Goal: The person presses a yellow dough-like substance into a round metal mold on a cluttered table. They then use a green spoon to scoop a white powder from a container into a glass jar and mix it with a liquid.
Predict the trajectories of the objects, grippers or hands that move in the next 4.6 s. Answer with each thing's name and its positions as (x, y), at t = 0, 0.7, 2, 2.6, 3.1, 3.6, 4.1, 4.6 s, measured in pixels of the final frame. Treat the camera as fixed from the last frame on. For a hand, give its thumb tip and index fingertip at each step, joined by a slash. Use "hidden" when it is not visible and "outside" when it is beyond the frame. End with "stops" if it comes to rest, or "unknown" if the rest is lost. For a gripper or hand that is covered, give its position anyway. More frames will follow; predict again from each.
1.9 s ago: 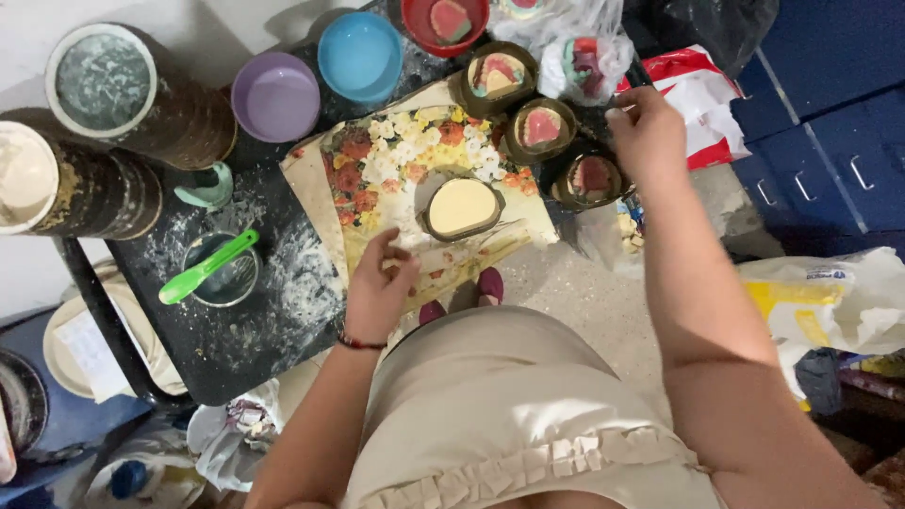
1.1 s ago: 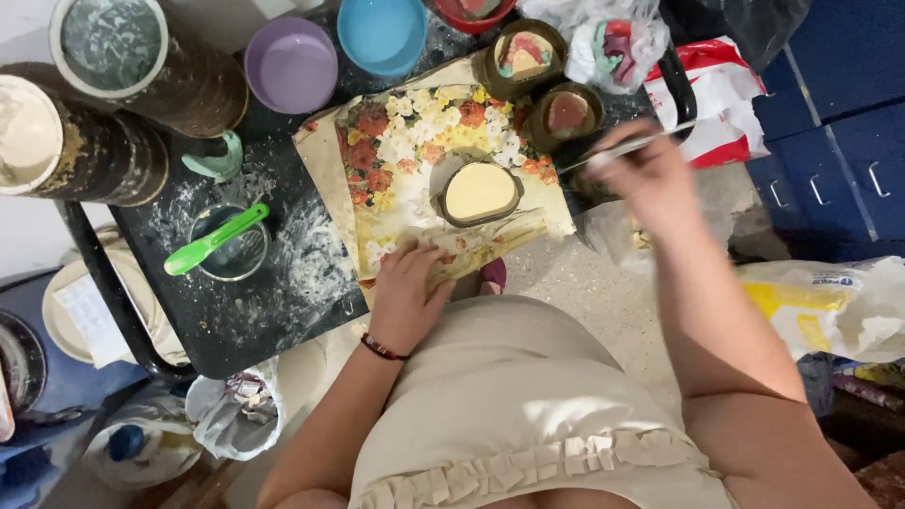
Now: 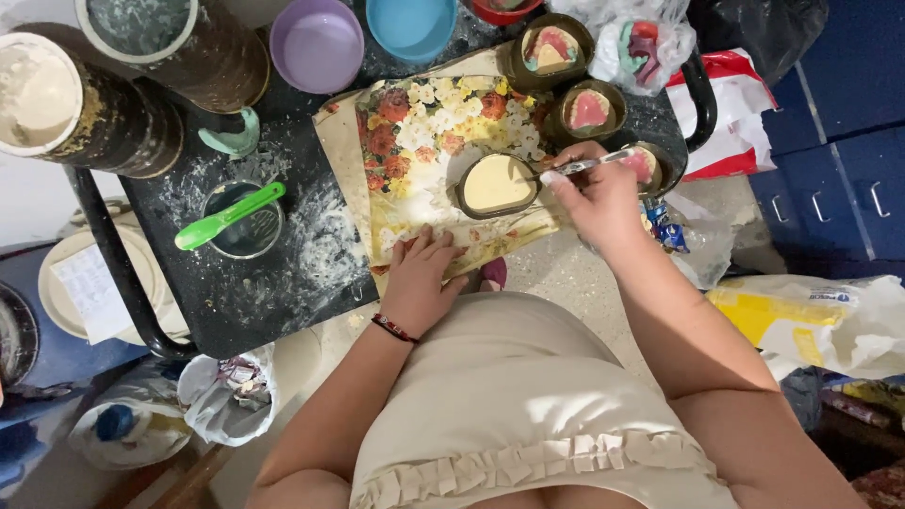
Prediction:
thin metal tool: (587, 164) (705, 73) (663, 135) stops
left hand: (466, 278)/(461, 251) (466, 277)/(463, 250) (463, 194)/(450, 189) (465, 192)/(445, 187) (460, 192)/(451, 190) (464, 196)/(452, 189) (463, 193)/(452, 187) (450, 202)/(426, 184)
right hand: (555, 182)/(559, 170) (677, 121)/(707, 93) (543, 179)/(539, 171) (545, 174)/(541, 176) (546, 179)/(541, 172) (545, 179)/(541, 173) (544, 175)/(540, 172) (537, 176)/(541, 172)

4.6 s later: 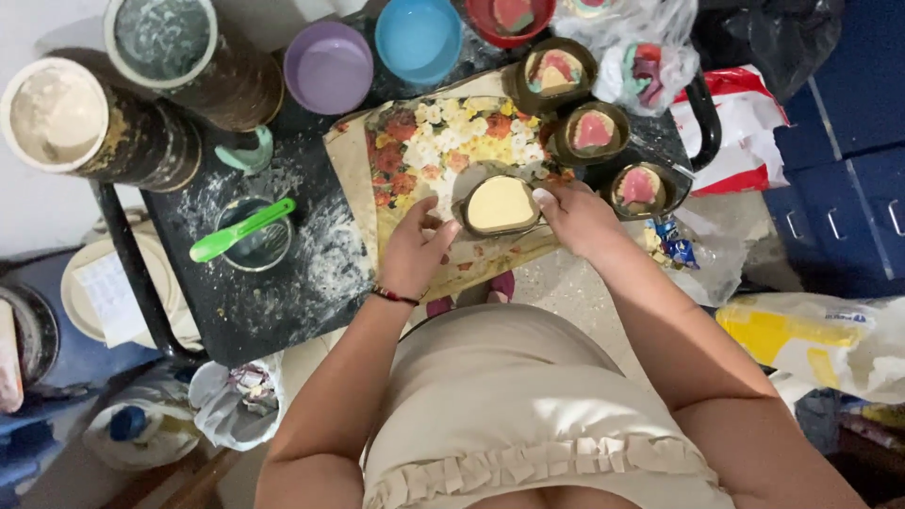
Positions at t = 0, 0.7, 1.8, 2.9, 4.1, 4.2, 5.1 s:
metal mold with yellow plaster: (501, 205) (482, 216) (489, 208) (479, 228) (485, 223) (485, 223) (762, 374)
left hand: (454, 222)/(432, 203) (292, 271)/(211, 200) (301, 241)/(234, 182) (301, 237)/(223, 186) (401, 333)/(340, 286) (405, 345)/(347, 296) (554, 357)/(548, 288)
right hand: (541, 195)/(546, 191) (324, 243)/(335, 253) (541, 236)/(518, 253) (325, 254)/(289, 240) (506, 256)/(456, 185) (510, 255)/(466, 190) (738, 408)/(775, 328)

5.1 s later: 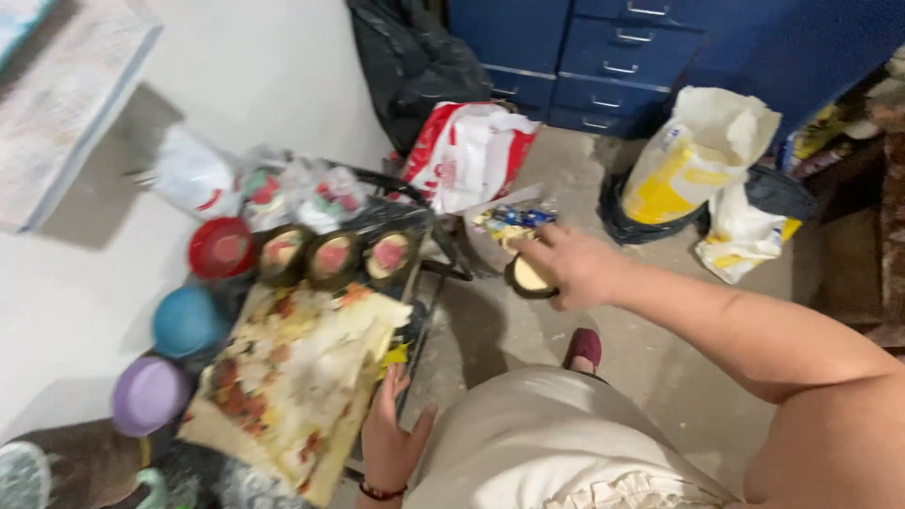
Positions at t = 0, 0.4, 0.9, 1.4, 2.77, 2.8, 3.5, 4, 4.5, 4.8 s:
metal mold with yellow plaster: (533, 273) (720, 175) (731, 47) outside outside outside hidden hidden hidden hidden
metal mold with pink denture: (389, 254) (389, 254) (389, 254) (389, 254) (389, 254) (389, 254) (389, 254) (389, 254) (396, 260) (339, 341)
left hand: (434, 402)/(391, 362) (593, 258)/(563, 220) (634, 147)/(612, 125) (552, 94)/(522, 76) outside outside (626, 154)/(589, 170) (719, 369)/(695, 405) (586, 453)/(556, 486) (462, 454)/(424, 476)
right hand: (556, 304)/(511, 241) (733, 211)/(708, 149) (740, 83)/(719, 24) outside outside outside (549, 77)/(534, 80) (455, 245)/(398, 226) (423, 268)/(369, 254) (365, 347)/(309, 342)

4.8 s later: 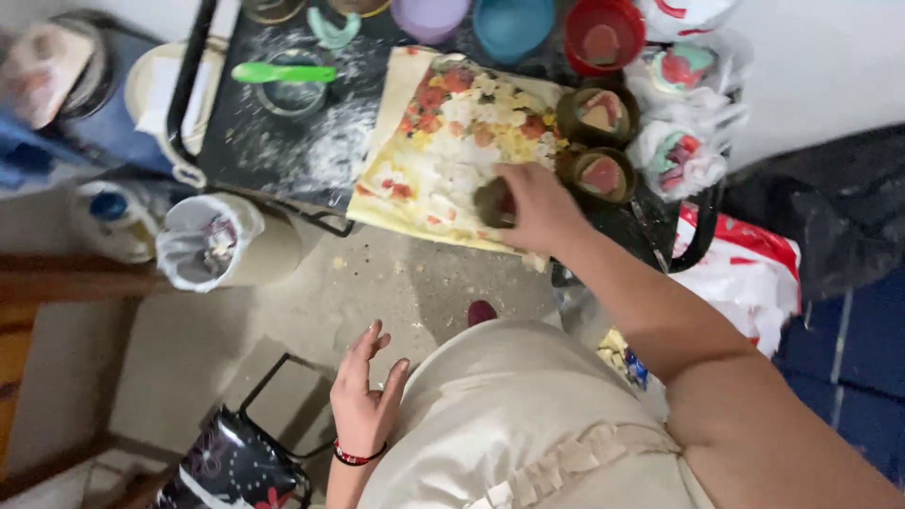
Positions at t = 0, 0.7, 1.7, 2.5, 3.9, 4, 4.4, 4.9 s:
green-handled spatula: (283, 73) (283, 73) (416, 127) (457, 182) (310, 131) (311, 126) (323, 120) (330, 124)
small glass jar: (293, 85) (293, 85) (337, 126) (324, 119) stops
tall dark canister of cream powder: hidden outside outside outside (202, 116) (200, 116) (205, 113) (202, 105)
left hand: (403, 362)/(378, 327) (301, 214)/(290, 171) (301, 123)/(310, 90) outside (234, 169)/(208, 136) (232, 170)/(207, 137) (237, 168)/(211, 134) (223, 159)/(196, 127)
right hand: (496, 237)/(496, 170) (339, 93)/(311, 52) (377, 156)/(388, 146) (440, 230)/(452, 226) (305, 107)/(300, 109) (308, 102)/(301, 105) (323, 99)/(315, 99) (339, 149)/(315, 131)

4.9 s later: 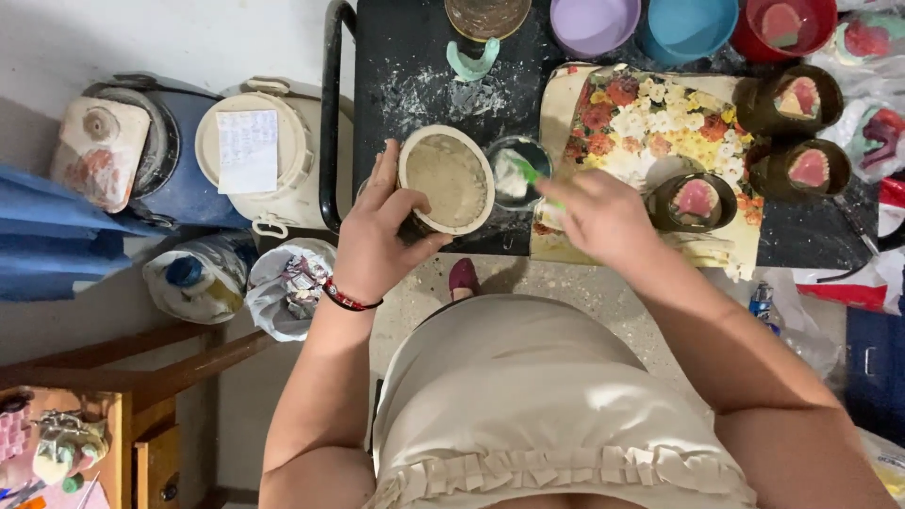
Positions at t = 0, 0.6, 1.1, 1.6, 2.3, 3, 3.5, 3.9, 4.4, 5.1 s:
green-handled spatula: (526, 171) (486, 194) (504, 184) (576, 157) (482, 196) (523, 173) (547, 181) (546, 183) (550, 185) (550, 167)
tall dark canister of cream powder: (437, 185) (437, 200) (437, 200) (431, 185) (437, 200) (435, 198) (428, 184) (429, 187) (406, 182) (433, 190)
left hand: (446, 233)/(425, 208) (462, 247)/(440, 222) (460, 248)/(441, 221) (443, 229)/(421, 206) (465, 248)/(444, 224) (462, 246)/(439, 221) (442, 230)/(417, 207) (441, 234)/(419, 211) (410, 232)/(384, 212) (449, 242)/(430, 214)
right hand: (560, 199)/(536, 186) (497, 175)/(491, 170) (526, 170)/(514, 169) (602, 155)/(590, 150) (495, 184)/(489, 175) (547, 160)/(535, 159) (554, 190)/(546, 177) (558, 185)/(543, 174) (567, 193)/(563, 184) (564, 172)/(554, 154)

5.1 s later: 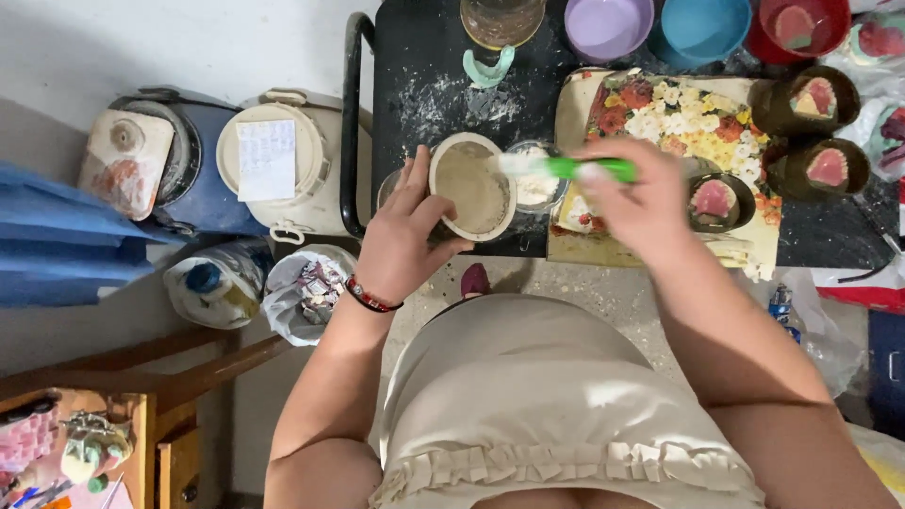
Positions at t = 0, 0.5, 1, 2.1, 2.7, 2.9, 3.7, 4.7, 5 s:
green-handled spatula: (568, 168) (523, 189) (581, 178) (552, 217) stops
tall dark canister of cream powder: (452, 194) (458, 196) (446, 182) outside stops
purple plastic bowl: (608, 23) (608, 23) (608, 23) outside (612, 118) (603, 131) (589, 131) (616, 30) outside
left hand: (470, 243)/(452, 215) (477, 246)/(457, 222) (456, 230)/(432, 209) (424, 22)/outside (498, 176)/(496, 153) (491, 172)/(490, 148) (486, 204)/(484, 171) (464, 215)/(463, 183) (440, 219)/(437, 191)
right hand: (584, 172)/(574, 155) (543, 175)/(537, 173) (590, 185)/(583, 172) (597, 61)/(613, 51) (623, 182)/(632, 157) (616, 195)/(623, 170) (605, 196)/(614, 182) (613, 97)/(630, 85) (592, 58)/(609, 33)

